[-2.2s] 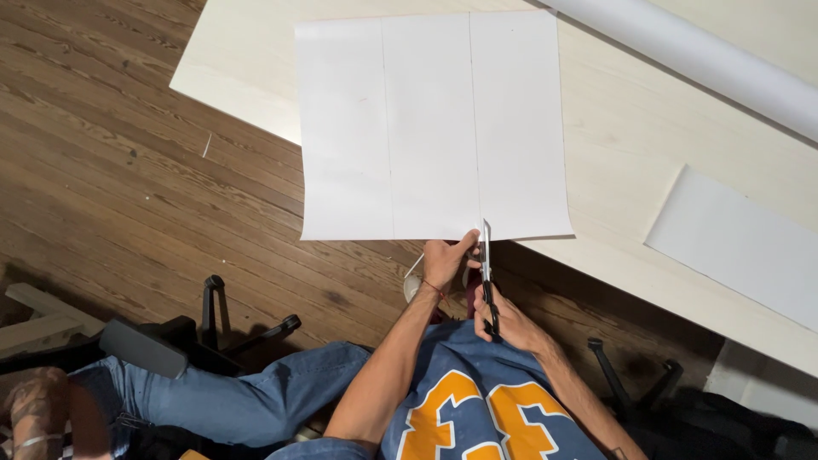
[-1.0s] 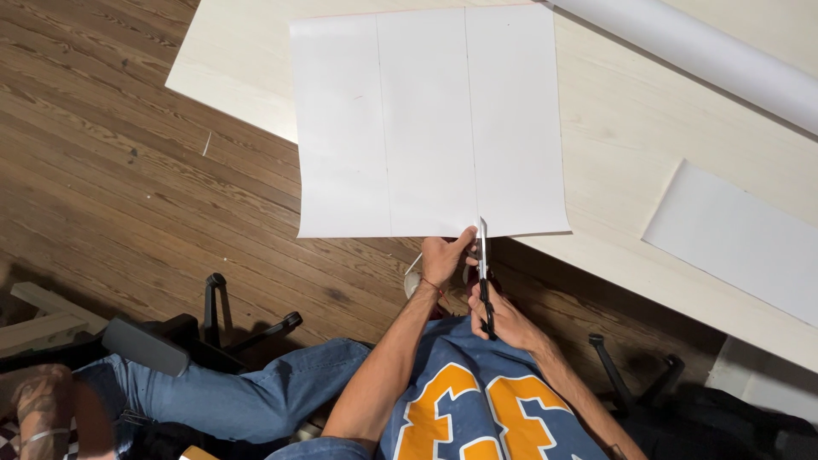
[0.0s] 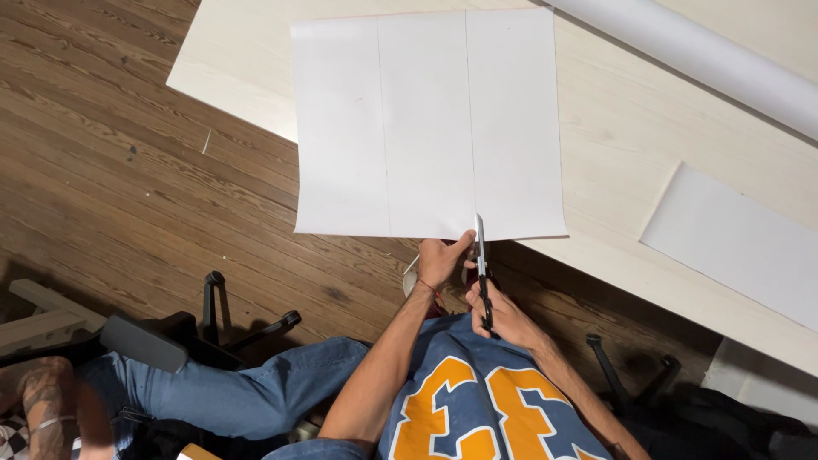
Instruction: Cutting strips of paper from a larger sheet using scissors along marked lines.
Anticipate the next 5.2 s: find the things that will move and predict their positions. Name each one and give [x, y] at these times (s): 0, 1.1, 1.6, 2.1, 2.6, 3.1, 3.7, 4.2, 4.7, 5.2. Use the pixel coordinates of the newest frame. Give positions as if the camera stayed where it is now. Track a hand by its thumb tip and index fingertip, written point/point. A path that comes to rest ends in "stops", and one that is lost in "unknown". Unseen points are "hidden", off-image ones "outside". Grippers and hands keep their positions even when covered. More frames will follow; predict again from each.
black-handled scissors: [482, 270] [483, 253] [484, 246] [483, 238] [484, 222] [484, 209] [486, 198] [488, 196] stops
white paper sheet: [428, 124] [429, 129] [429, 131] [429, 136] [430, 140] [432, 141] [435, 145] [437, 130] stops
left hand: [472, 236]/[466, 248] [469, 242]/[466, 253] [475, 244]/[466, 252] [473, 252]/[458, 249] [465, 250]/[455, 251] [471, 252]/[464, 253] [477, 255]/[471, 257] [477, 255]/[468, 242] [507, 270]/[497, 220] [507, 276]/[499, 223]
right hand: [467, 289]/[470, 303] [466, 270]/[467, 287] [467, 263]/[471, 278] [468, 255]/[470, 270] [465, 238]/[468, 257] [465, 226]/[470, 244] [467, 212]/[471, 231] [474, 203]/[471, 227] [473, 197]/[469, 225] [474, 196]/[472, 220]

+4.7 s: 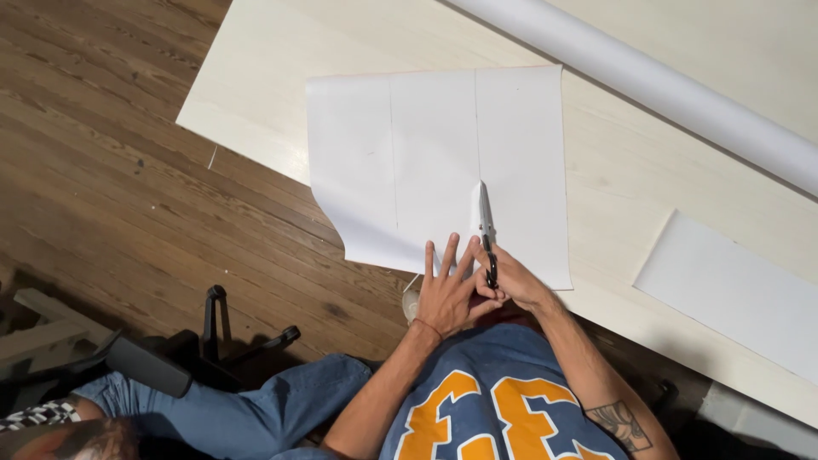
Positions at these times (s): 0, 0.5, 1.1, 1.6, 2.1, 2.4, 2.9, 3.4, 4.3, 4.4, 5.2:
black-handled scissors: [487, 233] [489, 227] [492, 215] [491, 203] [492, 201] [492, 202] [493, 195] [491, 178] [487, 153] [486, 149] [482, 122]
left hand: [504, 305]/[496, 255] [505, 310]/[497, 258] [497, 311]/[498, 260] [492, 310]/[498, 261] [514, 301]/[502, 255] [521, 305]/[509, 251] [521, 307]/[510, 252] [518, 309]/[510, 251] stops
right hand: [472, 236]/[467, 261] [473, 234]/[471, 254] [474, 227]/[475, 245] [474, 215]/[475, 234] [475, 211]/[477, 231] [480, 215]/[481, 234] [478, 209]/[480, 227] [474, 192]/[477, 212] [470, 164]/[475, 186] [469, 159]/[475, 182] [464, 131]/[473, 156]

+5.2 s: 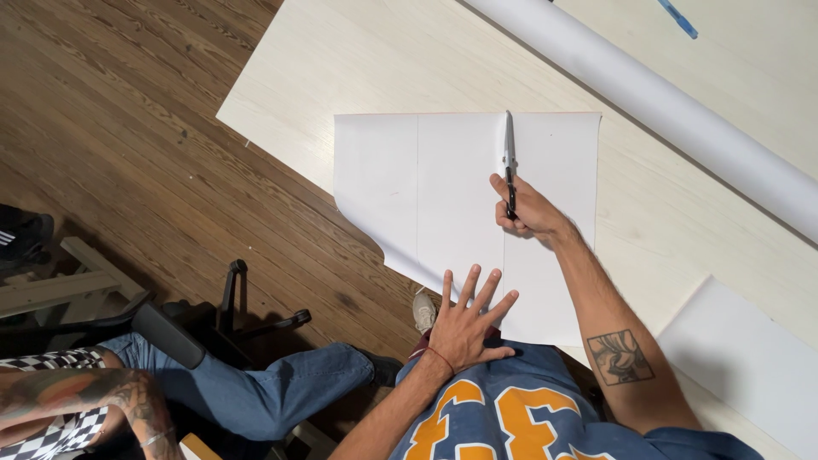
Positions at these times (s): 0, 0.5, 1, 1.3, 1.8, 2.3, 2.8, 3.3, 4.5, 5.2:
black-handled scissors: [510, 162] [561, 188] [658, 274] [607, 289] [457, 336] [465, 307] stops
white paper sheet: [467, 212] [426, 203] [419, 180] [420, 177] [431, 167] [434, 164] [435, 160] [433, 158] [432, 164] [429, 173]
white paper strip: hidden [553, 232] [620, 268] stops
left hand: [516, 353]/[520, 293] [512, 353]/[518, 293] [517, 310]/[516, 247] [471, 300]/[464, 303] [435, 261]/[434, 283] [454, 267]/[449, 272] [451, 271]/[440, 269] [450, 274]/[435, 270] [450, 275]/[447, 282] [453, 280]/[451, 294]
right hand: [489, 171]/[496, 193] [520, 212]/[534, 210] [607, 278]/[618, 283] [584, 305]/[573, 299] [452, 363]/[452, 370] [456, 328]/[456, 341] [457, 326]/[458, 339] [455, 328]/[459, 340] stops

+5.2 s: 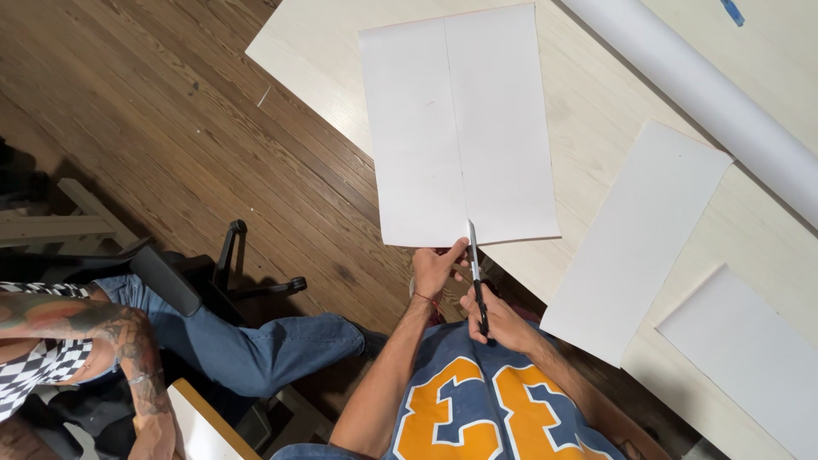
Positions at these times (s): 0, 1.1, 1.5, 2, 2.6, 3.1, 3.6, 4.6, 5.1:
black-handled scissors: [476, 276] [477, 263] [476, 255] [475, 243] [477, 231] [484, 217] [499, 210] [495, 198] [494, 197]
white paper sheet: [458, 128] [458, 136] [458, 139] [461, 142] [464, 142] [470, 137] [478, 128] [477, 128] [480, 139]
left hand: [466, 243]/[463, 257] [464, 252]/[461, 266] [468, 254]/[461, 269] [466, 256]/[463, 271] [468, 254]/[463, 272] [482, 263]/[472, 274] [512, 275]/[498, 227] [519, 282]/[509, 233] [519, 289]/[509, 243]
right hand: [462, 296]/[466, 307] [461, 281]/[467, 298] [457, 271]/[464, 287] [459, 260]/[463, 275] [462, 247]/[465, 264] [470, 229]/[472, 247] [485, 222]/[488, 241] [480, 211]/[487, 229] [478, 209]/[483, 228]

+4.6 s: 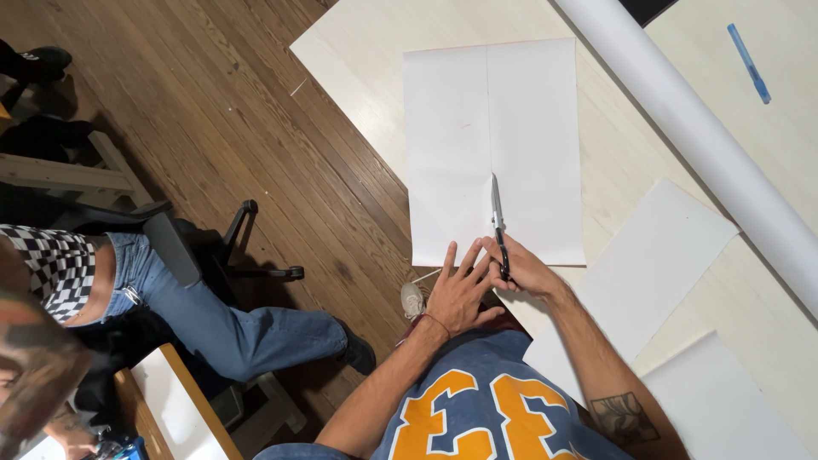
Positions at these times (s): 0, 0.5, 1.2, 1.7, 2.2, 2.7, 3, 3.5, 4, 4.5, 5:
black-handled scissors: [498, 225] [498, 223] [497, 218] [500, 213] [500, 208] [499, 197] [499, 191] [498, 177] [497, 167] [497, 154] [497, 139]
white paper sheet: [493, 155] [494, 165] [496, 184] stops
left hand: [508, 310]/[507, 260] [507, 317]/[505, 270] [513, 337]/[510, 290] [517, 331]/[512, 276] [516, 334]/[514, 275] [516, 339]/[516, 273] stops
right hand: [482, 234]/[486, 253] [480, 232]/[483, 251] [480, 230]/[484, 251] [484, 227]/[488, 248] [482, 221]/[485, 241] [480, 208]/[485, 229] [480, 201]/[487, 222] [480, 185]/[487, 207] [479, 175]/[485, 197] [479, 162]/[484, 184] [477, 145]/[483, 172]

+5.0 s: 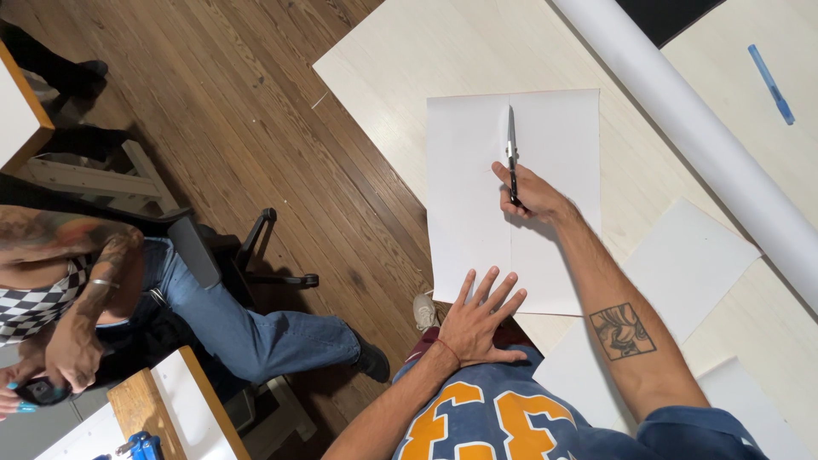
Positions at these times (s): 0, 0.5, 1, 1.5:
black-handled scissors: [513, 155] [516, 133] [614, 179] [771, 353]
white paper sheet: [514, 201] [514, 201] [461, 188] [547, 192]
white paper strip: hidden hidden [562, 202] [591, 220]
left hand: [526, 358]/[528, 291] [527, 357]/[529, 293] [477, 279]/[501, 256] [524, 279]/[568, 255]
right hand: [493, 161]/[498, 187] [498, 139]/[502, 167] [586, 203]/[585, 205] [719, 353]/[715, 358]

